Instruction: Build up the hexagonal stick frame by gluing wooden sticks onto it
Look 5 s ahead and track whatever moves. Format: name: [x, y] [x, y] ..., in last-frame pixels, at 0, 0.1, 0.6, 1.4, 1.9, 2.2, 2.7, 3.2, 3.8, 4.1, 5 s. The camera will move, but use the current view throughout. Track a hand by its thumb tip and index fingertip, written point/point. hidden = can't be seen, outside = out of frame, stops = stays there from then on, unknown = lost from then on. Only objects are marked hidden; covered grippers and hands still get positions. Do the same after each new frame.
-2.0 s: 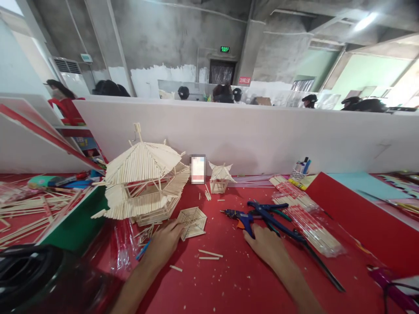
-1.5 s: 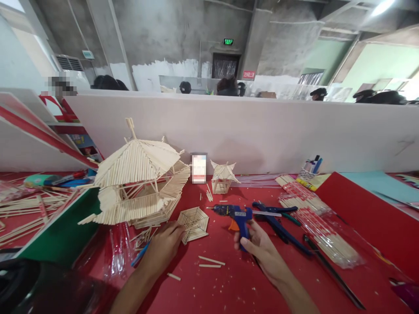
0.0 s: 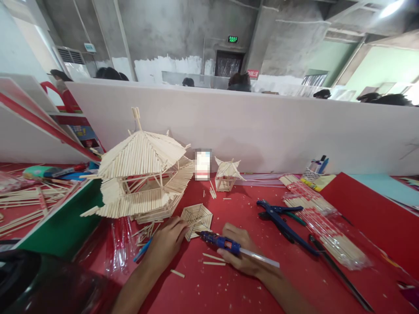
blue hot glue gun: [221, 242] [221, 241] [218, 245] [215, 248] [216, 247] [216, 249] [215, 247] [218, 248] [225, 247] [223, 248] [229, 249]
right hand: [218, 249]/[227, 251] [217, 247]/[227, 250] [213, 251]/[225, 253] [210, 253]/[223, 253] [212, 254]/[218, 252] [211, 254]/[221, 254] [211, 252]/[222, 251] [214, 251]/[225, 252] [221, 251]/[232, 253] [219, 255]/[224, 252] [223, 251]/[234, 254]

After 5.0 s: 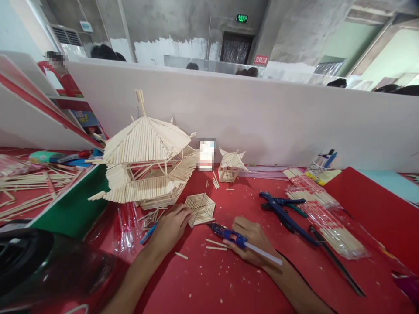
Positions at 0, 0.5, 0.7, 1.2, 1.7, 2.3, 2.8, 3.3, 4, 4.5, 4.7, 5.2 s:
blue hot glue gun: [230, 235] [233, 233] [236, 233] [231, 234] [237, 232] [240, 231] [239, 225] [243, 226] [255, 200] [248, 201] [243, 202] [239, 200]
right hand: [224, 237]/[234, 240] [228, 237]/[238, 239] [231, 236]/[240, 238] [227, 240]/[234, 239] [232, 234]/[242, 238] [235, 233]/[246, 237] [234, 228]/[241, 235] [243, 223]/[240, 237] [252, 219]/[247, 209] [248, 214]/[245, 218] [243, 213]/[244, 215] [241, 210]/[247, 209]

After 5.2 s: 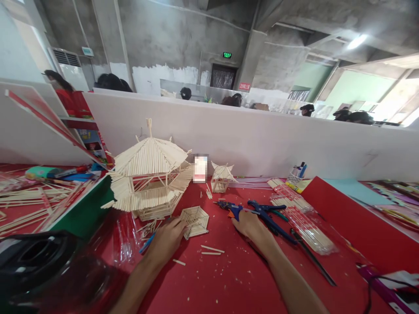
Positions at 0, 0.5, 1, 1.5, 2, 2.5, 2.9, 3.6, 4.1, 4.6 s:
left hand: [184, 227]/[187, 229] [189, 227]/[192, 228] [193, 227]/[194, 227] [193, 226]/[193, 224] [190, 227]/[191, 224] [181, 232]/[194, 227] [180, 233]/[195, 227] [191, 237]/[197, 227] stops
right hand: [234, 218]/[240, 218] [207, 225]/[202, 224] [211, 224]/[209, 226] [210, 224]/[208, 229] [211, 226]/[208, 229] [212, 231]/[210, 237] [212, 233]/[209, 239] [210, 235]/[210, 237] stops

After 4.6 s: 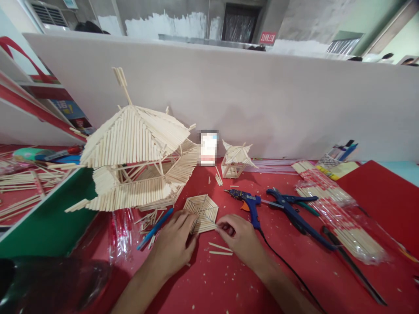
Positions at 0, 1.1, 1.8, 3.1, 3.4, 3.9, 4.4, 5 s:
left hand: [193, 231]/[200, 221] [192, 231]/[199, 224] [185, 237]/[200, 225] [192, 230]/[198, 223] [192, 229]/[198, 223] [189, 233]/[198, 219] [192, 231]/[199, 225] [184, 228]/[195, 223]
right hand: [219, 227]/[218, 231] [219, 227]/[217, 229] [218, 225]/[213, 221] [218, 225]/[212, 214] [218, 225]/[212, 215] [215, 228]/[210, 216] [213, 226]/[210, 220] [228, 245]/[226, 248]

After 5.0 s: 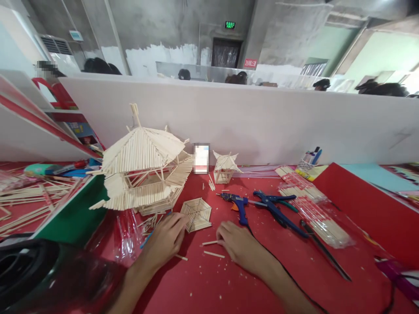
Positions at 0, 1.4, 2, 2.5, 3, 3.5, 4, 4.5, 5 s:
short wooden stick: [211, 242] [202, 230] [201, 229] [201, 228] [201, 225] stops
left hand: [182, 227]/[192, 222] [184, 231]/[188, 229] [190, 232]/[192, 222] [190, 230]/[191, 220] [188, 229]/[190, 219] [183, 235]/[192, 226] [186, 229]/[191, 231] [188, 228]/[195, 226] [190, 227]/[195, 225]
right hand: [221, 241]/[220, 243] [213, 224]/[210, 232] [210, 226]/[210, 231] [211, 226]/[211, 230] [215, 227]/[212, 228] [214, 230]/[211, 232] [211, 230]/[206, 225] stops

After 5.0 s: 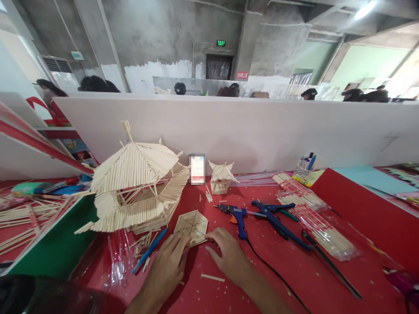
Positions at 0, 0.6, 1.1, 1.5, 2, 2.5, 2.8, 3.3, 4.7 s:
short wooden stick: [198, 242] [203, 250] [216, 234] [216, 239] stops
pair of wooden chopsticks in a wrapper: hidden hidden hidden hidden [287, 188] [270, 166] [244, 226] [228, 230] [200, 259]
left hand: [187, 246]/[193, 242] [187, 253]/[199, 248] [183, 248]/[193, 245] [184, 249]/[193, 249] [180, 250]/[191, 253] [180, 250]/[191, 249] [186, 257]/[197, 254] [194, 260]/[205, 252] [187, 247]/[191, 253]
right hand: [209, 247]/[203, 241] [210, 252]/[208, 255] [223, 238]/[222, 231] [284, 193]/[284, 193] [275, 193]/[276, 188] [265, 157]/[262, 153] [252, 209]/[251, 211] [227, 234]/[223, 245] [225, 265]/[213, 265]

